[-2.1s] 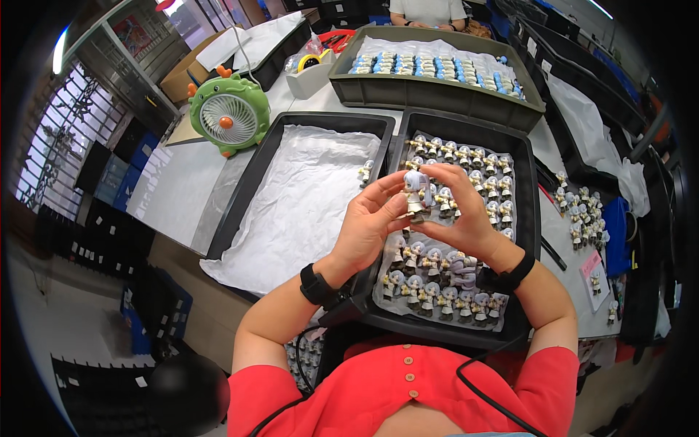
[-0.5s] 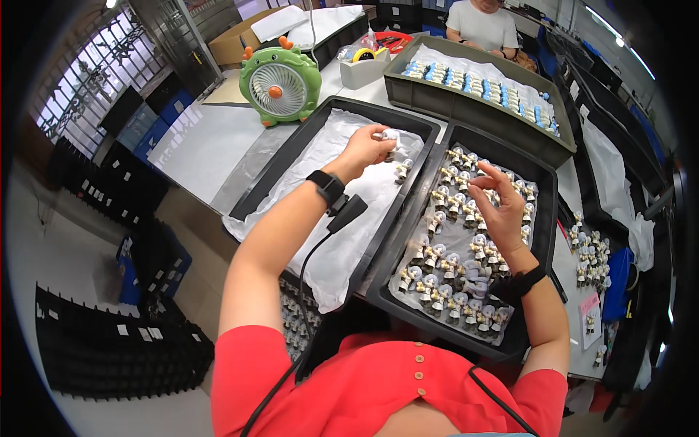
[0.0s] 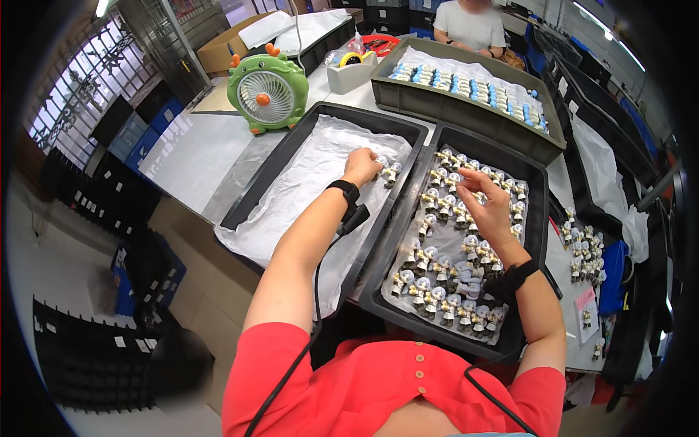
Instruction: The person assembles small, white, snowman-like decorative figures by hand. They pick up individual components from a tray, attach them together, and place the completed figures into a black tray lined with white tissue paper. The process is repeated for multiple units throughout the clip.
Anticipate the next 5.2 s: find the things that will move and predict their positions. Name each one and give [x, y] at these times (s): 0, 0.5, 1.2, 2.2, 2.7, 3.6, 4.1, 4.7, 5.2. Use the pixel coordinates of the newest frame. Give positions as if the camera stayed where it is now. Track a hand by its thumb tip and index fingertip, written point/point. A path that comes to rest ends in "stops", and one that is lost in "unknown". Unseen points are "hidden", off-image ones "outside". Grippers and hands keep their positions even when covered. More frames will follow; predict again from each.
small white figurine: [426, 226] [426, 226] [444, 211] [438, 200] [441, 195] [438, 202] [436, 196] [433, 193] [435, 187]
left hand: [380, 166]/[372, 157] [382, 163]/[372, 152] [439, 207]/[443, 186] [431, 195]/[436, 180] [424, 187]/[429, 174] [432, 198]/[448, 182] [427, 191]/[443, 178] [422, 188]/[434, 177] [429, 195]/[431, 165]
right hand: [461, 189]/[462, 171] [441, 220]/[436, 200] [455, 216]/[449, 196] [432, 232]/[448, 175] [436, 227]/[455, 173] [431, 238]/[449, 179] [436, 230]/[449, 184] [438, 223]/[454, 205] [443, 214]/[453, 193]

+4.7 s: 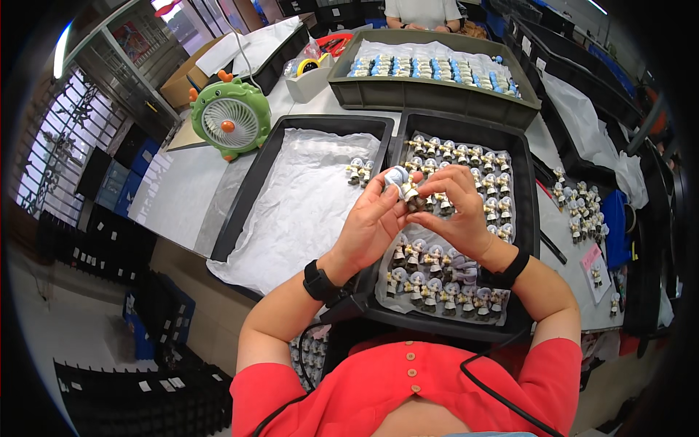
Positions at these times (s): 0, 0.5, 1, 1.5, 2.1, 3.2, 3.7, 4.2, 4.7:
small white figurine: [404, 187] [405, 181] [411, 183] [412, 180] [410, 182] [342, 167] stops
small white figurine: [415, 252] [415, 252] [415, 252] [415, 252] [415, 252] [415, 252] [415, 252] [414, 248] [415, 203]
left hand: [392, 185]/[404, 169] [400, 191]/[398, 158] [399, 186]/[401, 163] [395, 184]/[399, 164] [413, 195]/[404, 174] [339, 165]/[338, 160] [337, 162]/[332, 154] [412, 198]/[417, 177] [414, 208]/[417, 179]
right hand: [417, 216]/[428, 194] [421, 206]/[425, 182] [416, 217]/[408, 189] [430, 201]/[406, 188] [429, 199]/[405, 180] [426, 196]/[419, 173] [423, 245]/[419, 225] [423, 253]/[413, 237] [425, 213]/[421, 190]

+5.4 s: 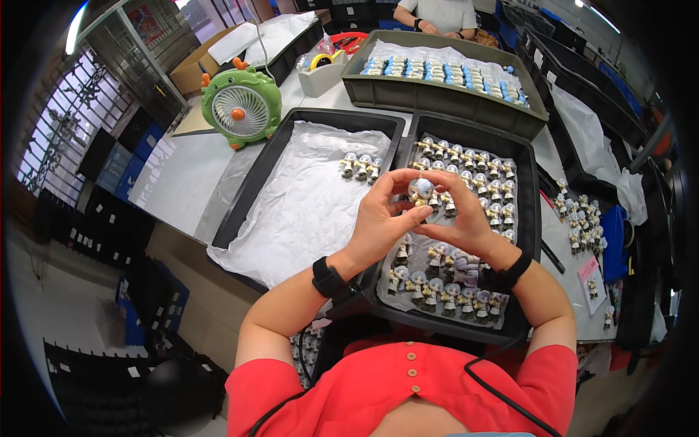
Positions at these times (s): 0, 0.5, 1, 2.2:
left hand: [426, 210]/[417, 174] [411, 194]/[412, 174] [426, 208]/[424, 174] [410, 196]/[422, 166]

